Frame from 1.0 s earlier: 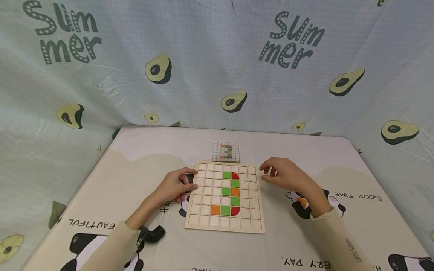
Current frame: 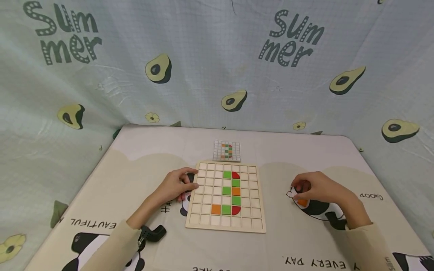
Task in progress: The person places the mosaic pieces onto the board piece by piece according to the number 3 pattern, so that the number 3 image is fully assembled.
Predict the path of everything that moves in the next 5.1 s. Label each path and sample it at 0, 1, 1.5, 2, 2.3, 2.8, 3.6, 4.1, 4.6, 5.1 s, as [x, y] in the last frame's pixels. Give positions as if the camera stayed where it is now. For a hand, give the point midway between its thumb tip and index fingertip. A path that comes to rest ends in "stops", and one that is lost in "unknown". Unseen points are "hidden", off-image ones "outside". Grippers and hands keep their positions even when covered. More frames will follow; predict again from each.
orange square mosaic tile: [302, 202] [300, 195] [300, 195] [299, 192] [296, 188] [293, 185] [282, 181] [262, 176] [244, 173] [227, 171]
right hand: [289, 193] [297, 199] [295, 197] [293, 194] [293, 190] [290, 186] [278, 184] [259, 177] [239, 174] [222, 172]

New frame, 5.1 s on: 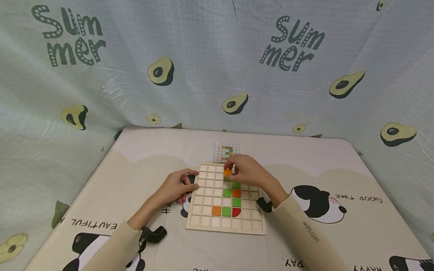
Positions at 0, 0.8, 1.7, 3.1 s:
orange square mosaic tile: [228, 172] [220, 175] stops

